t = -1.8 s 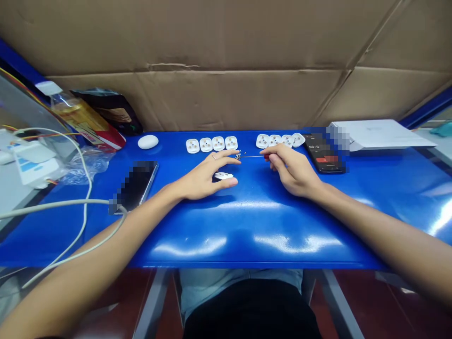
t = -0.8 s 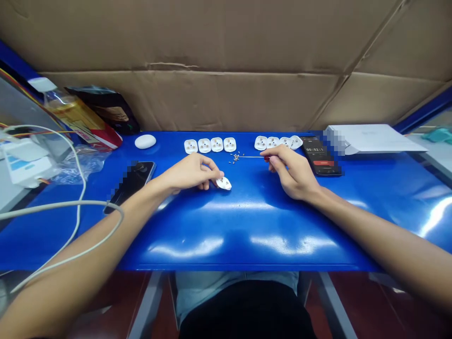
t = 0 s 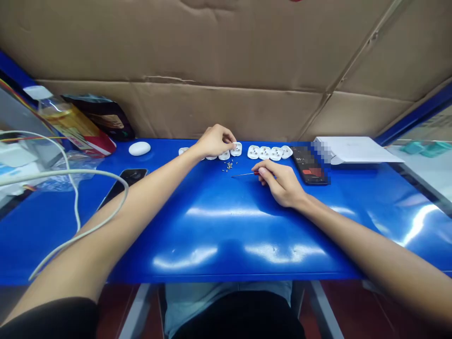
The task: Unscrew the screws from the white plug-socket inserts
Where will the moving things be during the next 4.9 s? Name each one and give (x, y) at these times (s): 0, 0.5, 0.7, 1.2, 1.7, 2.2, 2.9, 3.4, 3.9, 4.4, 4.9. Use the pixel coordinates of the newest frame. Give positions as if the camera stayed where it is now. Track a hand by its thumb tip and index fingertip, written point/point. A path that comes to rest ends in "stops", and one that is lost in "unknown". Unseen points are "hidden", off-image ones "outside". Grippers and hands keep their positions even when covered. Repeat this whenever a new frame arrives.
white plug-socket insert: (254, 152) (254, 152) (254, 152) (240, 159) (223, 190) (225, 189) (225, 191) (225, 190) stops
left hand: (236, 147)/(237, 145) (239, 143)/(239, 137) (253, 147)/(253, 141) (247, 156)/(244, 157) (227, 184)/(222, 178) (228, 200)/(235, 182) (230, 201)/(234, 186) (231, 200)/(234, 186) (231, 199)/(235, 183) stops
right hand: (260, 169)/(253, 174) (258, 170)/(253, 174) (258, 170)/(252, 173) (255, 167)/(261, 172) (258, 167)/(264, 169) (255, 179)/(254, 177) (254, 179)/(257, 180) (256, 178)/(259, 180) (257, 179)/(259, 179) (253, 176)/(256, 181) (253, 184)/(252, 179)

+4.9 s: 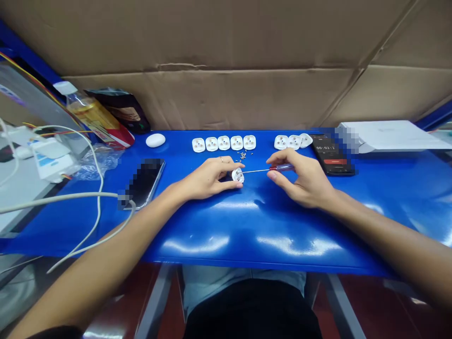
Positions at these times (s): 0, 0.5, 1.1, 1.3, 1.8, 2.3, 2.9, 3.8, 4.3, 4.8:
red-handled screwdriver: (268, 169) (269, 170) (269, 171) (269, 170) (269, 171) (270, 169) (269, 172) (269, 171) (271, 156) (271, 154)
left hand: (244, 187)/(249, 170) (246, 189)/(250, 170) (245, 189)/(249, 171) (245, 189)/(250, 170) (244, 188)/(249, 169) (244, 187)/(249, 169) (244, 188)/(249, 169) (244, 187)/(249, 170) (243, 171)/(248, 163) (240, 159)/(249, 158)
right hand: (269, 172)/(268, 167) (273, 170)/(269, 168) (275, 174)/(268, 165) (276, 169)/(271, 162) (274, 174)/(268, 168) (273, 173)/(268, 166) (273, 172)/(267, 169) (272, 171)/(268, 170) (275, 157)/(269, 156) (278, 155)/(270, 154)

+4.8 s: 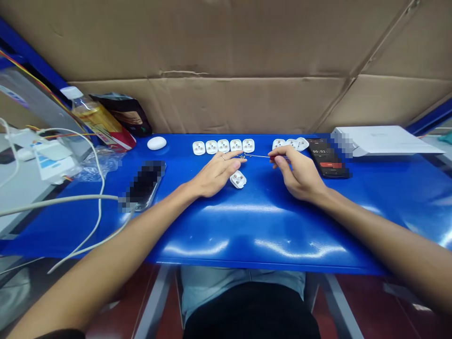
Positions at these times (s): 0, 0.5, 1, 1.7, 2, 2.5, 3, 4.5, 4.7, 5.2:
red-handled screwdriver: (270, 157) (270, 174) (269, 174) (265, 174) (266, 174) (267, 172) (267, 171) (268, 172) stops
left hand: (240, 162)/(249, 161) (246, 198)/(246, 176) (245, 194)/(246, 177) stops
right hand: (276, 158)/(269, 157) (278, 168)/(272, 173) (276, 171)/(269, 175) (268, 178)/(262, 176) (270, 174)/(266, 173) stops

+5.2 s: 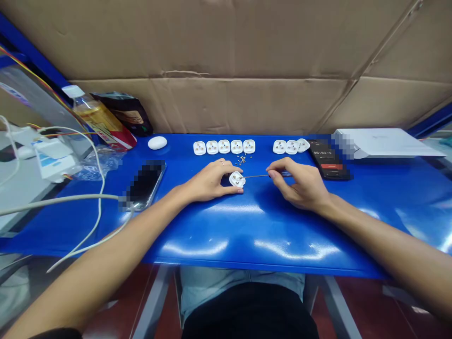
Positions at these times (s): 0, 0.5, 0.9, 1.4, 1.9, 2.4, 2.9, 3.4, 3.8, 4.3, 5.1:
red-handled screwdriver: (268, 175) (268, 174) (270, 162) (269, 161) (271, 164) (265, 182) (265, 179) (263, 182) (265, 181) stops
left hand: (245, 192)/(246, 175) (245, 192)/(246, 175) (245, 191)/(245, 165) (245, 173)/(252, 165) (241, 179)/(243, 164) (243, 193)/(246, 178) (243, 193)/(246, 177) (243, 194)/(246, 181) (243, 194)/(246, 178) (246, 197)/(247, 184) (246, 196)/(248, 181)
right hand: (271, 175)/(268, 173) (271, 176)/(267, 173) (275, 165)/(270, 163) (273, 164)/(266, 161) (276, 165)/(271, 163) (270, 185)/(264, 185) (268, 181)/(265, 181) (270, 184)/(261, 186) (267, 182)/(265, 179) (275, 185)/(264, 176) (272, 185)/(268, 176)

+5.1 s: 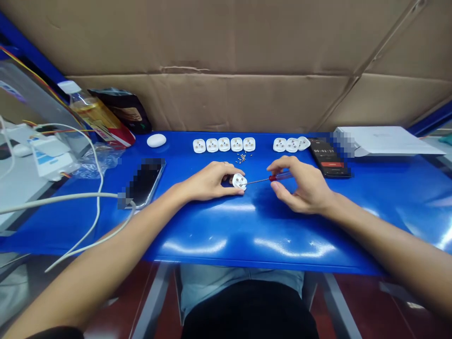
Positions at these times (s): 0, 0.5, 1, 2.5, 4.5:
red-handled screwdriver: (269, 179) (269, 179) (269, 180) (268, 182) (296, 130)
left hand: (247, 194)/(248, 179) (246, 194)/(248, 179) (246, 194)/(248, 179) (245, 193)/(248, 179) (290, 175)/(293, 182)
right hand: (273, 183)/(268, 174) (273, 179)/(268, 172) (274, 181)/(269, 175) (273, 181)/(266, 179) (302, 130)/(311, 125)

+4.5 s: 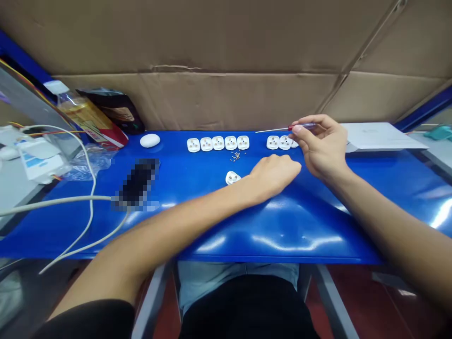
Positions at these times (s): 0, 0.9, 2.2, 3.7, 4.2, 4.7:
red-handled screwdriver: (287, 128) (295, 159) (290, 170) (276, 180) (260, 167) (257, 172)
white plug-socket insert: (232, 178) (237, 184) (261, 140) (255, 142) stops
white plug-socket insert: (273, 142) (273, 142) (273, 142) (246, 164) (231, 179) (233, 178)
left hand: (283, 173)/(287, 179) (241, 180)/(235, 180) (261, 139)/(258, 137) (251, 160)/(250, 159) (234, 189)/(238, 169) (237, 186)/(241, 172)
right hand: (293, 128)/(301, 124) (289, 130)/(295, 153) (271, 149)/(284, 167) (275, 158)/(275, 176) (261, 165)/(261, 167) (259, 171)/(257, 174)

